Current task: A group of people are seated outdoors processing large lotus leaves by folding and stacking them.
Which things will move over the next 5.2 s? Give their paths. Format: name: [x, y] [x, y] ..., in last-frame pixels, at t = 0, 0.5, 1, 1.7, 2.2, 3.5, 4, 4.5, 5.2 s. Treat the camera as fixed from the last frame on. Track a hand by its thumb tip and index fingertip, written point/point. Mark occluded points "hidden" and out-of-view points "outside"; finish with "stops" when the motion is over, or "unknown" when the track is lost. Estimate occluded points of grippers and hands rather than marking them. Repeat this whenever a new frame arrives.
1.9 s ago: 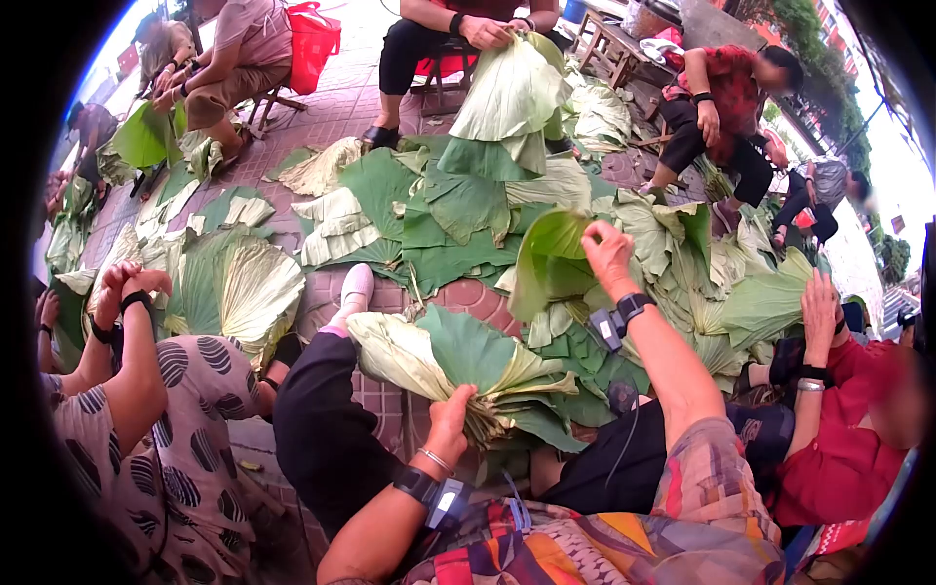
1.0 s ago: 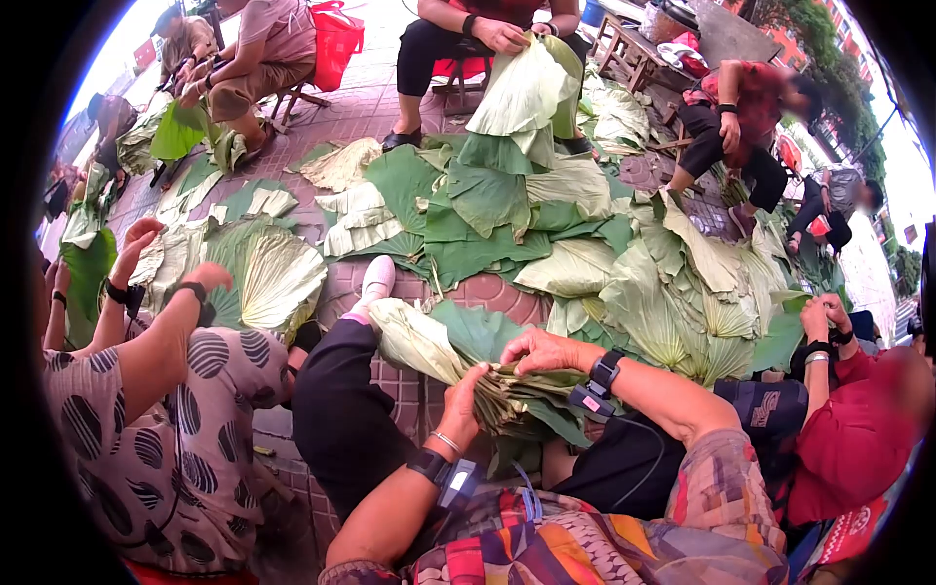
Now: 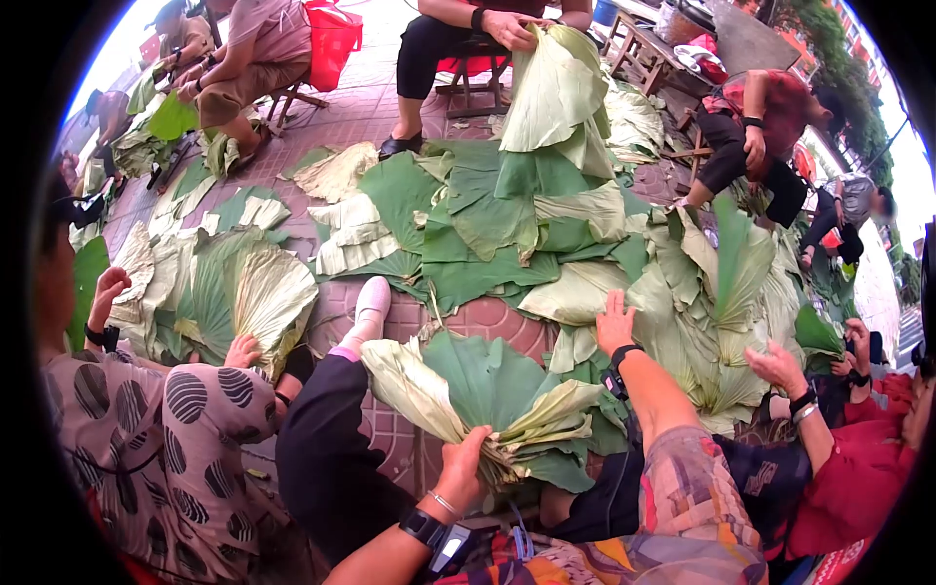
pale-backed lotus leaf: [573, 292] [590, 249] [619, 246] [544, 365] [544, 365] [544, 365] [544, 365] [550, 290] [587, 331]
green lotus leaf: hidden hidden hidden hidden [581, 283] [505, 389] [496, 388] [500, 383] [511, 384]
right hand: [600, 320]/[602, 315] [629, 244]/[625, 245] [672, 234]/[662, 221] [590, 381]/[579, 358] [615, 271]/[611, 265] [499, 412]/[493, 409] [552, 363]/[552, 358] [599, 279]/[598, 268] [487, 419]/[468, 390]

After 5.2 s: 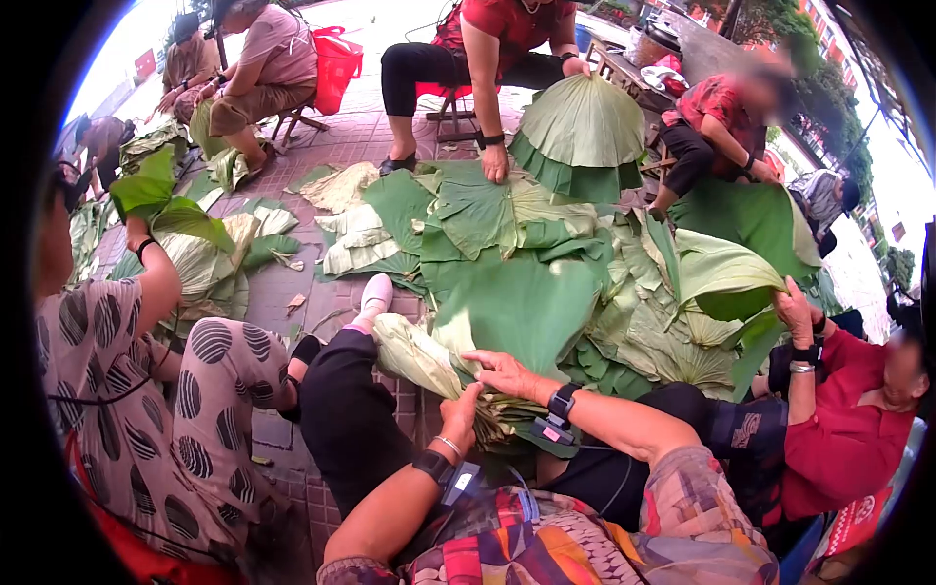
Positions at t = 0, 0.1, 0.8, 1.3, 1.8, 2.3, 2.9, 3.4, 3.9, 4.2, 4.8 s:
bundle of folded lotus leaves: [461, 380] [460, 378] [469, 380] [473, 378] [473, 373] [482, 376] [477, 390] [490, 390] [499, 384] [497, 390] [488, 382]
pale-backed lotus leaf: [519, 307] [519, 307] [519, 307] [519, 307] [575, 272] [689, 185] [596, 315] [563, 347] [570, 340] [563, 336] [627, 131]
green lotus leaf: [501, 345] [503, 345] [492, 343] [509, 344] [511, 338] [512, 352] [501, 367] [503, 375] [523, 375] [512, 372] [527, 365]
left hand: [479, 382]/[476, 386] [474, 377]/[474, 382] [469, 379]/[466, 386] [473, 382]/[469, 387] [476, 375]/[471, 385] [475, 377]/[473, 385] [467, 393]/[462, 399] [478, 390]/[470, 399] [491, 382]/[482, 394] stops
right hand: [481, 373]/[464, 348] [480, 373]/[471, 344] [483, 351]/[474, 344] [587, 307]/[583, 287] [602, 285]/[606, 283] [636, 228]/[639, 210] [570, 260]/[575, 250] [553, 275]/[548, 250] [569, 292]/[558, 266] [571, 287]/[559, 273] [602, 227]/[595, 201]

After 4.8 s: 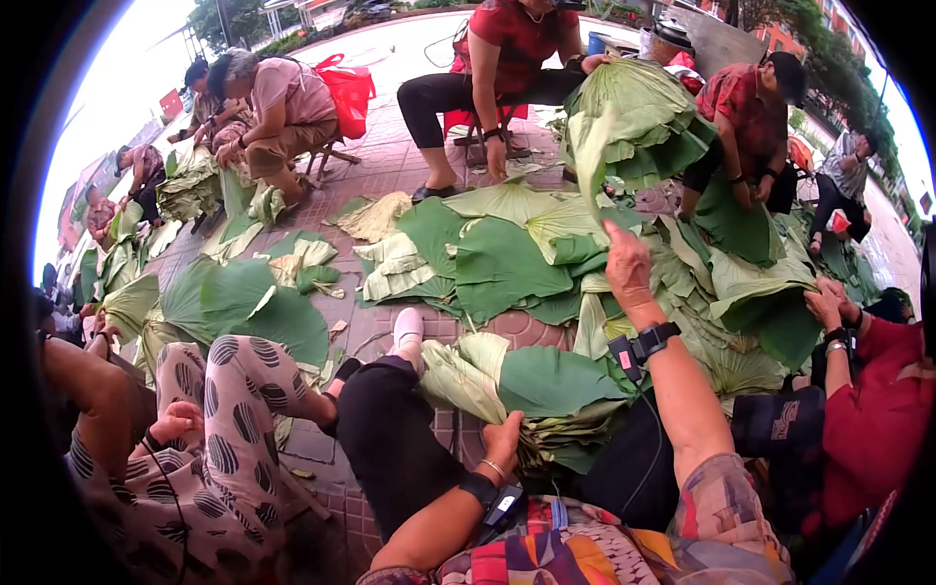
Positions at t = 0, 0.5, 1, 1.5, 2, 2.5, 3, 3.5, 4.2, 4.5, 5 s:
pale-backed lotus leaf: [592, 161] [622, 317] stops
green lotus leaf: [556, 380] [541, 379] [533, 368] [581, 250] [597, 258] [597, 258] [597, 258] [597, 258] [597, 258] [597, 258] hidden
pale-edged lotus leaf: hidden hidden hidden hidden hidden [534, 376] [535, 372] [541, 370] [542, 223] [525, 235] [557, 276]
right hand: [616, 242]/[607, 218] [545, 397]/[529, 374] [570, 377]/[557, 377] [643, 242]/[636, 230] [561, 348]/[552, 329] [536, 410]/[528, 402] [536, 409]/[529, 403] [532, 404]/[529, 397] [581, 253]/[574, 244] [537, 268]/[535, 250] [546, 423]/[535, 409]

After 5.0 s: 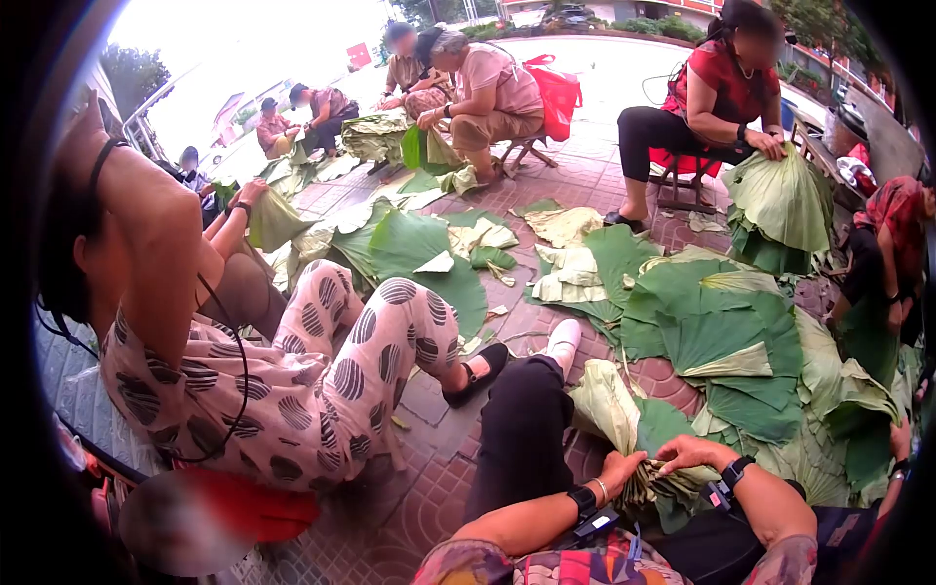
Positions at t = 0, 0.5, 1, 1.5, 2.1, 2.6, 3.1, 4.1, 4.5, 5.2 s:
green lotus leaf: [665, 427] [682, 430] [742, 325] [765, 329] [765, 329] [765, 329] [765, 329] hidden hidden hidden
green lotus leaf: hidden hidden [666, 432] [667, 432] [664, 424] [678, 421] [713, 284] [723, 321] stops
bright green lotus leaf: hidden hidden hidden hidden hidden [666, 450] [669, 439] [668, 429] [667, 424] [685, 406]
right hand: [658, 470]/[653, 454] [678, 423]/[674, 417] [768, 321]/[774, 313] [704, 374]/[704, 356] [655, 462]/[653, 454] [694, 395]/[691, 396] [743, 331]/[744, 316] [660, 474]/[653, 458] [660, 453]/[653, 449] [701, 385]/[701, 380]

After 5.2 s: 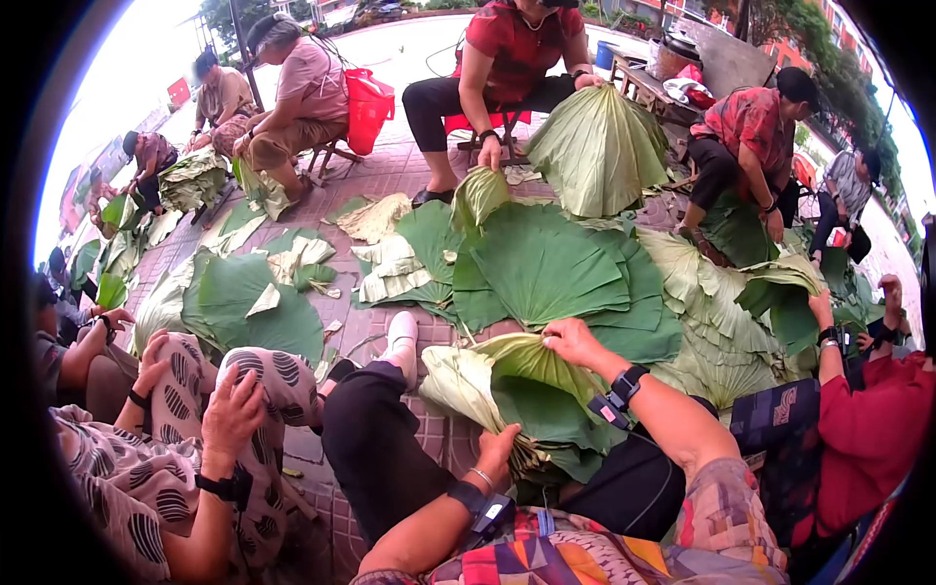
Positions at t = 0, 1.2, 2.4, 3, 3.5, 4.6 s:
bright green lotus leaf: [534, 366] [573, 307] stops
green lotus leaf: [541, 412] [527, 391] [526, 391] [551, 275] [517, 258] [517, 258]
dark green lotus leaf: hidden hidden hidden [538, 404] [542, 403] [534, 314]
right hand: [546, 339]/[545, 333] [529, 433]/[524, 420] [540, 398]/[533, 394] [605, 259]/[607, 248] [542, 397]/[535, 377] [584, 286]/[583, 283]

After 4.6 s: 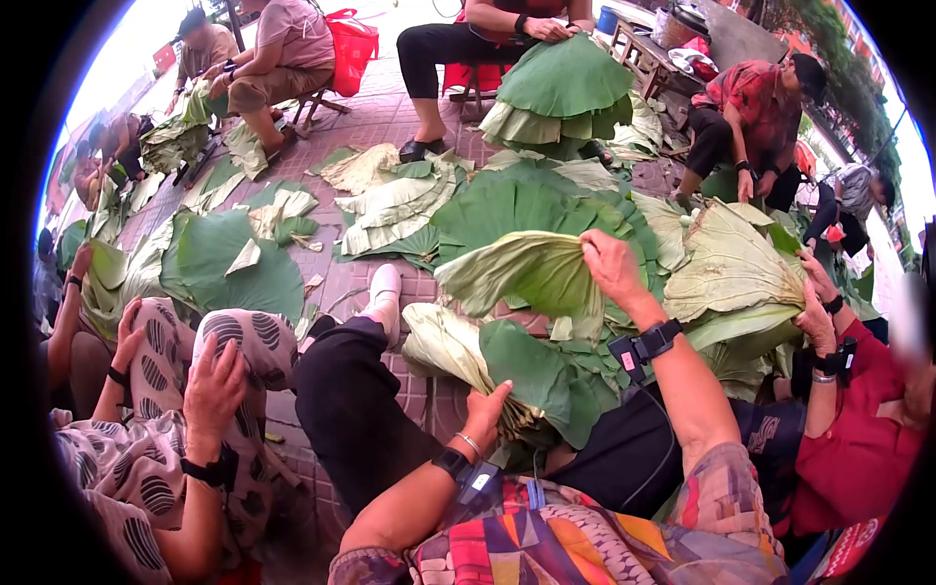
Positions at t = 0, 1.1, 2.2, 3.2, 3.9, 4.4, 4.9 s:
large green lotus leaf: [529, 369] [523, 360] [541, 272] stops
green lotus leaf: hidden hidden [523, 367] [511, 358] [510, 321] [544, 184] [533, 298]
green lotus leaf: hidden hidden hidden hidden [521, 381] [517, 368] [499, 359]
right hand: [583, 247]/[581, 244] [537, 418]/[524, 392] [627, 240]/[618, 225] [536, 414]/[522, 389] [574, 309]/[564, 304] [609, 256]/[602, 236] [537, 418]/[513, 388]

